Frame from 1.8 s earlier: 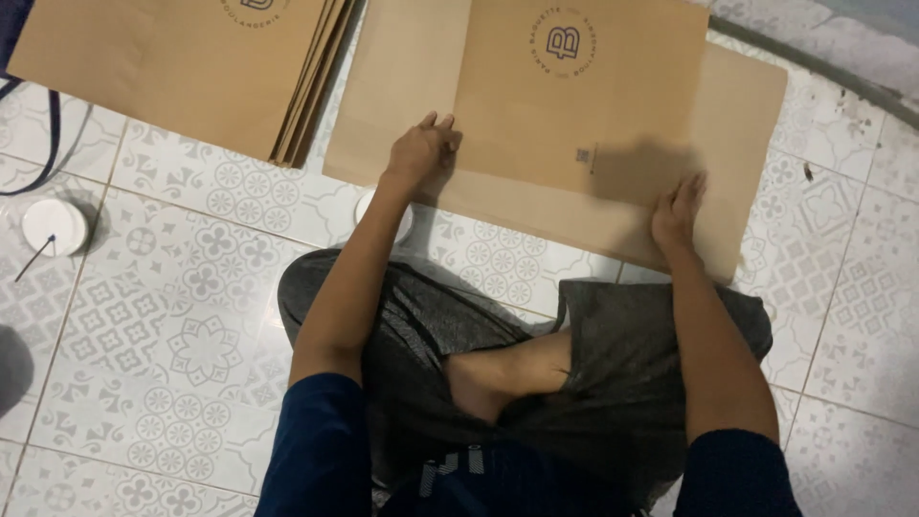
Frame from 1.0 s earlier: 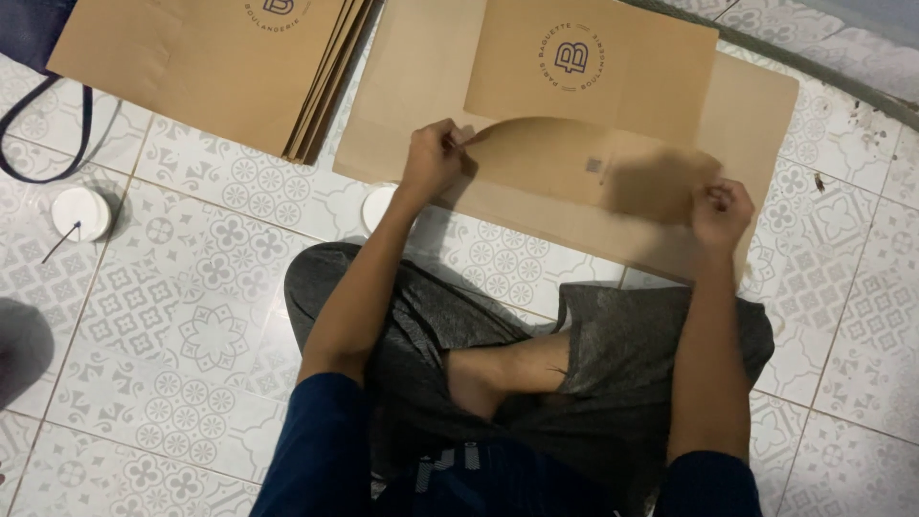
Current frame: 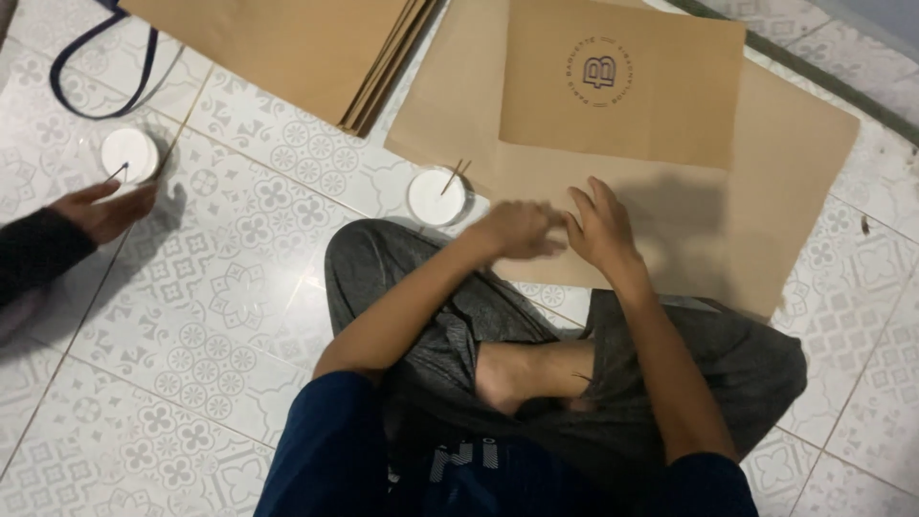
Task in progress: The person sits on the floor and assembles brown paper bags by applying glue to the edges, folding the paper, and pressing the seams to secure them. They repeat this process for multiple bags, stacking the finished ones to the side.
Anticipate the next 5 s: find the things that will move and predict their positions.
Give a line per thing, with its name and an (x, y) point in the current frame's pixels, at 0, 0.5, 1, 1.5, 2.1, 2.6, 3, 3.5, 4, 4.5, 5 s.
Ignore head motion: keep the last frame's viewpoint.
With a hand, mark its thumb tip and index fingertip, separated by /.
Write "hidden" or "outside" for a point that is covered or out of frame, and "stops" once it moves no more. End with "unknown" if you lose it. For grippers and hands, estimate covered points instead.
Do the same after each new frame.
brown paper bag with logo: (617, 144) (588, 151) (588, 151) (588, 151) (588, 151) (588, 151) (588, 151) (588, 151) (588, 151) (612, 144) (625, 153)
thin glue brush: (451, 178) (449, 178) (455, 159) (461, 161) (454, 162) (452, 164) (449, 162) (444, 160) (491, 147) (606, 162) (579, 148)
left hand: (559, 252)/(561, 226) (415, 169)/(422, 166) (421, 163)/(435, 158) (420, 164)/(438, 159) (416, 165)/(434, 160) (414, 167)/(435, 161) (414, 167)/(431, 161) (414, 163)/(425, 163) (393, 174)/(401, 168) (514, 125)/(504, 117) (511, 136)/(510, 129)
right hand: (567, 215)/(572, 189) (448, 173)/(458, 162) (458, 143)/(462, 143) (462, 148)/(467, 144) (456, 156)/(453, 148) (451, 159)/(446, 152) (445, 155)/(437, 142) (445, 162)/(428, 145) (505, 137)/(516, 117) (634, 154)/(650, 136) (601, 135)/(615, 131)

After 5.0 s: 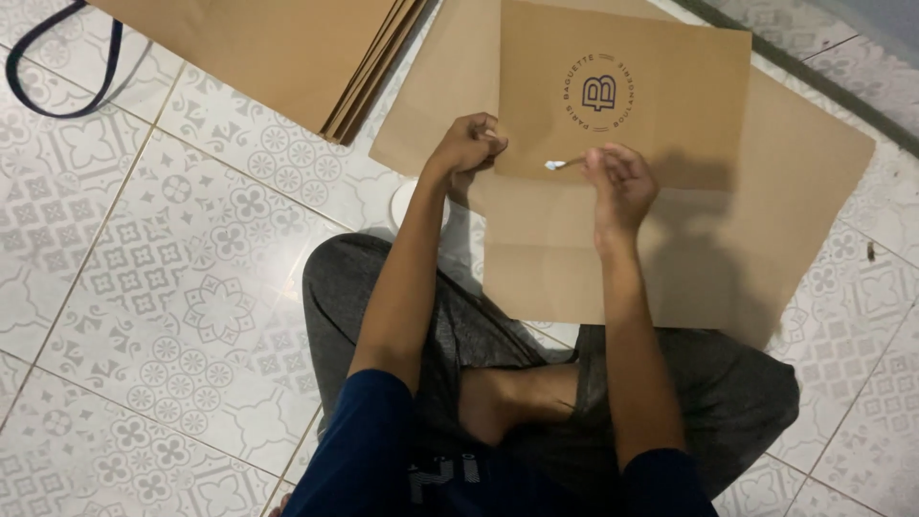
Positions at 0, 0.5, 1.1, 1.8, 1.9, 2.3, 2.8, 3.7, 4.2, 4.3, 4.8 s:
thin glue brush: (570, 162) (526, 163) (523, 166) (531, 168) (537, 168) (563, 169) (596, 173) (562, 172) (593, 174) (620, 178) (573, 176)
left hand: (501, 142)/(501, 135) (503, 145)/(499, 137) (508, 145)/(500, 140) (505, 146)/(498, 141) (506, 145)/(498, 140) (505, 147)/(497, 140) (506, 150)/(498, 145) (498, 157)/(499, 150) stops
right hand: (592, 152)/(607, 147) (538, 158)/(548, 151) (534, 162)/(542, 152) (545, 164)/(552, 156) (550, 164)/(556, 157) (574, 167)/(581, 160) (610, 170)/(620, 165) (572, 169)/(580, 165) (601, 173)/(611, 169) (631, 173)/(639, 171) (583, 170)/(592, 165)

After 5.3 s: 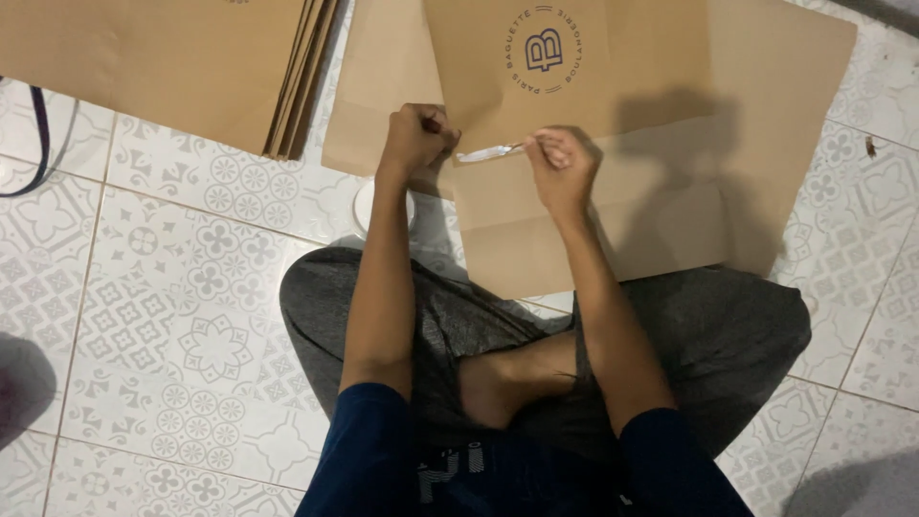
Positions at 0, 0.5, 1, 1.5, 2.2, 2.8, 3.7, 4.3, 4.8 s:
thin glue brush: (521, 145) (642, 110) (599, 128) (619, 124) (642, 120) (674, 110) (649, 120) (661, 116) (676, 98)
right hand: (526, 140)/(535, 134) (668, 100)/(679, 98) (617, 116)/(625, 117) (640, 116)/(646, 119) (661, 116)/(670, 116) (702, 102)/(707, 108) (672, 107)/(678, 105) (685, 106)/(691, 103) (707, 94)/(713, 88)

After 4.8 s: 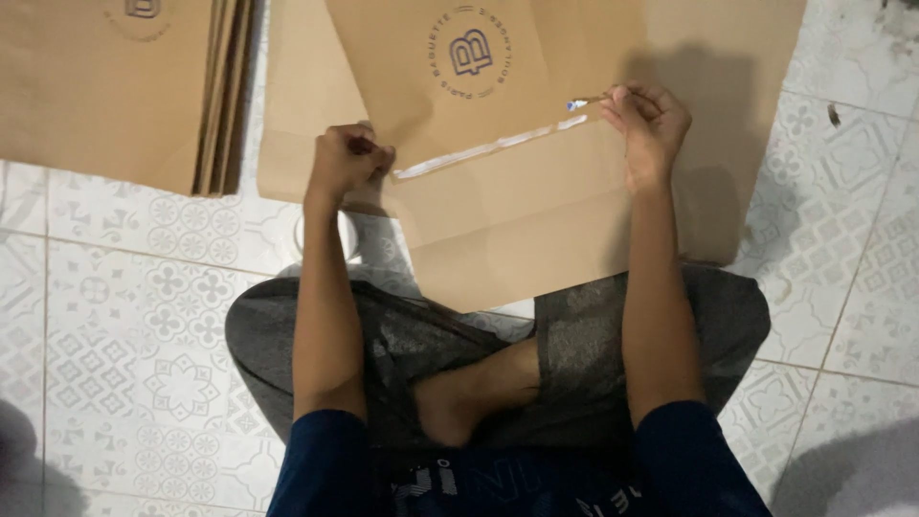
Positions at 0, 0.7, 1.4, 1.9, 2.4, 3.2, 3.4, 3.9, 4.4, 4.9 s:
brown paper bag with logo: (520, 132) (496, 123) (496, 123) (496, 123) (500, 123) (520, 121) stops
thin glue brush: (590, 101) (318, 214) (284, 215) (302, 200) (489, 130) (618, 92) (624, 90) (635, 89) (617, 97) (631, 91)
left hand: (387, 155)/(374, 158) (272, 211)/(278, 198) (265, 216)/(271, 207) (257, 214)/(261, 203) (355, 120)/(352, 117) (374, 121)/(369, 120) (377, 120)/(372, 122) stops
right hand: (618, 95)/(626, 88) (322, 205)/(319, 195) (284, 212)/(277, 208) (308, 184)/(315, 172) (514, 121)/(519, 111) (635, 83)/(640, 76) (635, 86)/(641, 76) (648, 86)/(655, 75) (629, 91)/(637, 82) (646, 85)/(657, 76)

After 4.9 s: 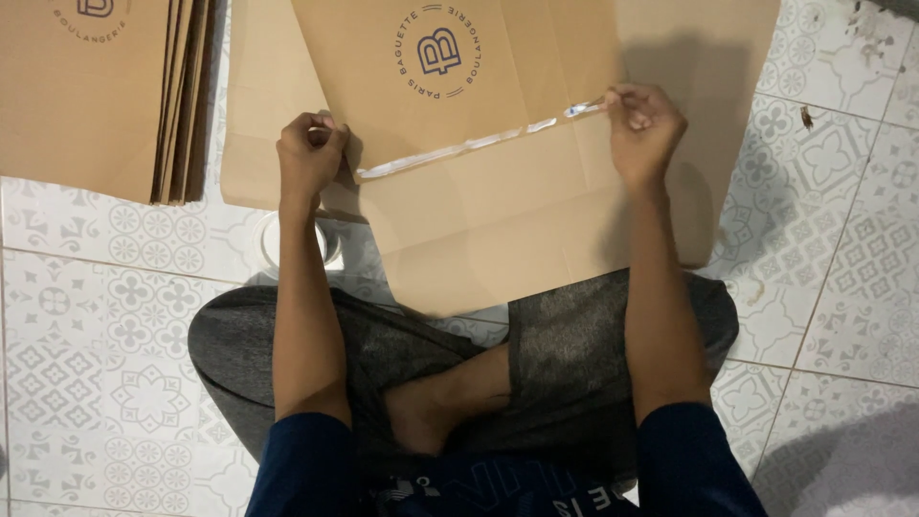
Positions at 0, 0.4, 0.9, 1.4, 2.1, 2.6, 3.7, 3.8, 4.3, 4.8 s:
thin glue brush: (592, 105) (606, 101) (602, 104) (561, 117) (535, 131) (574, 119) (530, 127) (522, 129) (475, 144) (486, 138)
right hand: (606, 98)/(616, 90) (616, 100)/(631, 88) (608, 99)/(621, 93) (576, 114)/(583, 107) (544, 125)/(547, 124) (585, 115)/(592, 112) (540, 123)/(546, 118) (526, 127)/(534, 123) (471, 146)/(476, 140) (493, 140)/(501, 126)

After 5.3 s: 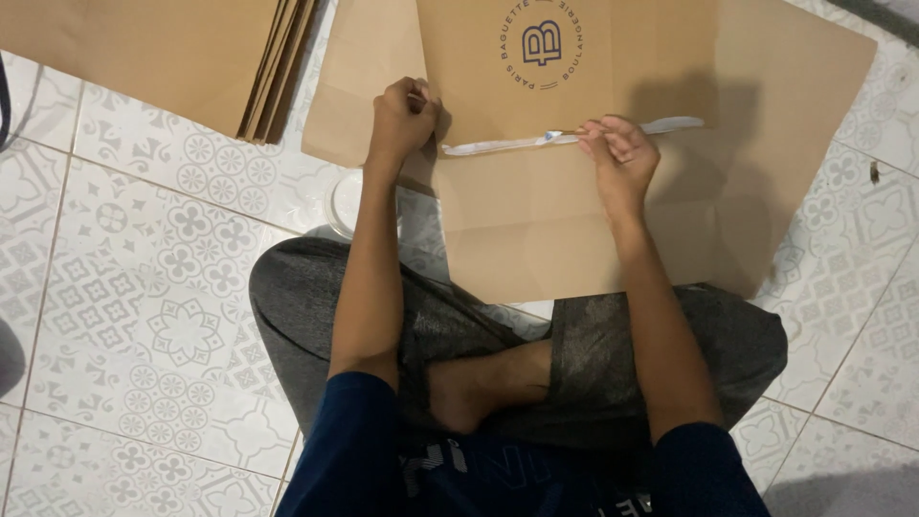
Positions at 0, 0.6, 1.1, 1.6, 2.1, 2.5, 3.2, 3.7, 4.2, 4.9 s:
brown paper bag with logo: (574, 126) (544, 151) (544, 151) (564, 112) (592, 79) (598, 75) (600, 75) (595, 70) (598, 74) (600, 81)
thin glue brush: (569, 132) (447, 166) (398, 172) stops
left hand: (430, 104)/(430, 104) (361, 76)/(357, 76) (487, 237)/(460, 218) (449, 175)/(443, 178) (574, 191)/(572, 156) (571, 177)/(572, 133) (558, 173)/(559, 129) (512, 167)/(489, 124) (521, 167)/(465, 125) (561, 166)/(558, 118)
right hand: (591, 136)/(602, 122) (462, 175)/(469, 157) (473, 177)/(473, 151) (701, 181)/(715, 183) (676, 138)/(677, 127) (573, 165)/(571, 125) (610, 157)/(602, 127) (674, 143)/(673, 110) (678, 145)/(726, 111) (601, 148)/(600, 111)

